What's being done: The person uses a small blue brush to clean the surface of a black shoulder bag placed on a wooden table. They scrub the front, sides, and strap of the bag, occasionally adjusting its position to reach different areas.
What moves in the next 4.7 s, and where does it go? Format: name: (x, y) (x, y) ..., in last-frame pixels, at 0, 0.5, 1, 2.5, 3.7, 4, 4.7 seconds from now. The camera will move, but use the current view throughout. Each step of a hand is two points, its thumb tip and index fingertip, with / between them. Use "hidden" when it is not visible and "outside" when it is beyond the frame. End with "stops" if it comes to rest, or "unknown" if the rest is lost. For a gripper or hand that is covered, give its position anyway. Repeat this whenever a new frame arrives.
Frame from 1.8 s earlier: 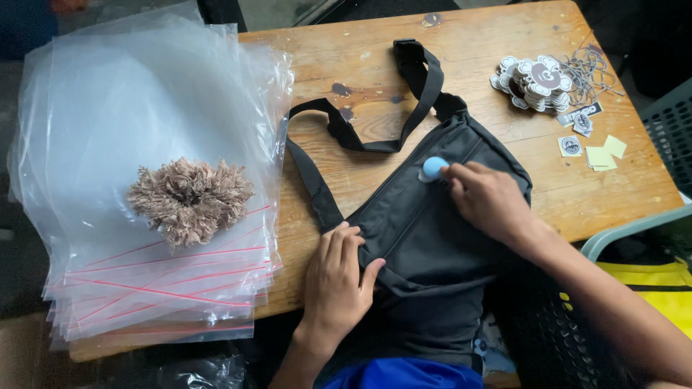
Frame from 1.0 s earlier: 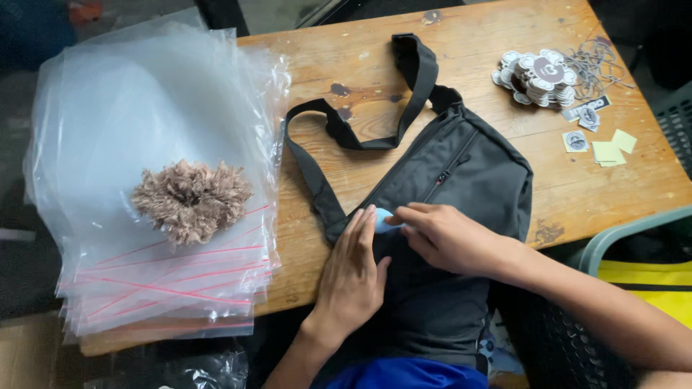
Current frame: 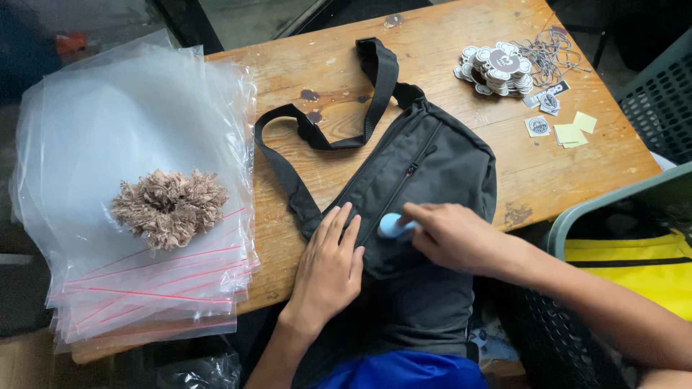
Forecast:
black shoulder bag: (408, 194) (401, 186) (380, 176) (385, 176) (394, 184) (396, 186) (390, 190)
small blue brush: (395, 226) (456, 153) (454, 177) (453, 186) (491, 217) (511, 209) (453, 241)
left hand: (363, 256)/(361, 223) (388, 246)/(379, 207) (397, 240)/(383, 243) (398, 230)/(374, 229) (371, 249)/(369, 254) (358, 239)/(355, 249) (379, 254)/(371, 248)
right hand: (420, 240)/(406, 232) (474, 190)/(463, 168) (459, 197)/(462, 183) (462, 193)/(459, 185) (474, 204)/(485, 208) (482, 192)/(501, 206) (457, 227)/(462, 228)

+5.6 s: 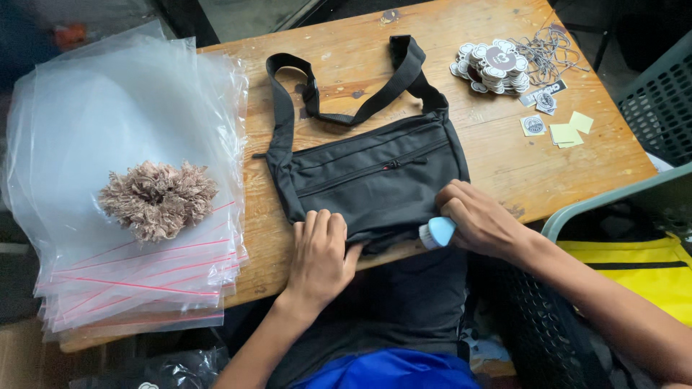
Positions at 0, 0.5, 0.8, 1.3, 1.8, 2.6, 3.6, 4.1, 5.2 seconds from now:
small blue brush: (439, 231) (445, 232) (436, 219) (383, 188) (316, 206) (371, 224) (471, 153) (457, 153) (431, 130)
left hand: (360, 250)/(343, 248) (351, 260)/(340, 253) (353, 262)/(341, 251) (349, 258)/(348, 240) (323, 257)/(311, 243) (317, 257)/(310, 248) (354, 256)/(350, 254) (364, 261)/(364, 256) (325, 230)/(314, 212)
right hand: (434, 233)/(448, 222) (447, 231)/(455, 222) (451, 241)/(451, 218) (409, 210)/(401, 191) (338, 207)/(327, 206) (391, 224)/(383, 223) (491, 179)/(491, 171) (478, 171)/(472, 166) (456, 158)/(446, 145)

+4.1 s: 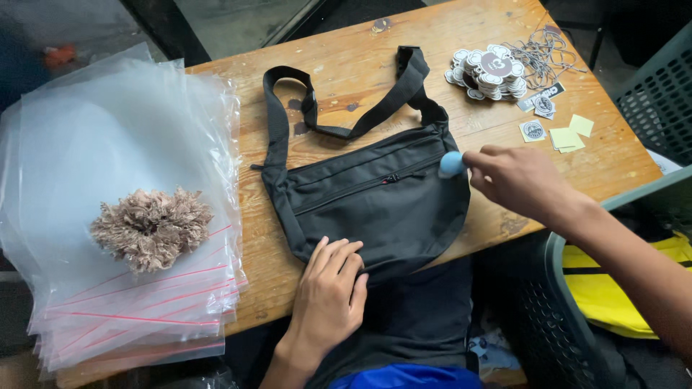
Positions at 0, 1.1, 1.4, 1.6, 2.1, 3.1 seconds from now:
small blue brush: (454, 163) (426, 139) (384, 159) (318, 197) (320, 212) (503, 143)
left hand: (364, 281)/(364, 276) (322, 249)/(311, 231) (303, 247)/(297, 228) (291, 254)/(279, 221) (303, 253)/(298, 221) (314, 253)/(317, 230)
right hand: (476, 181)/(470, 176) (453, 166)/(442, 154) (413, 184)/(401, 170) (348, 214)/(335, 207) (349, 222)/(339, 222) (519, 170)/(516, 152)

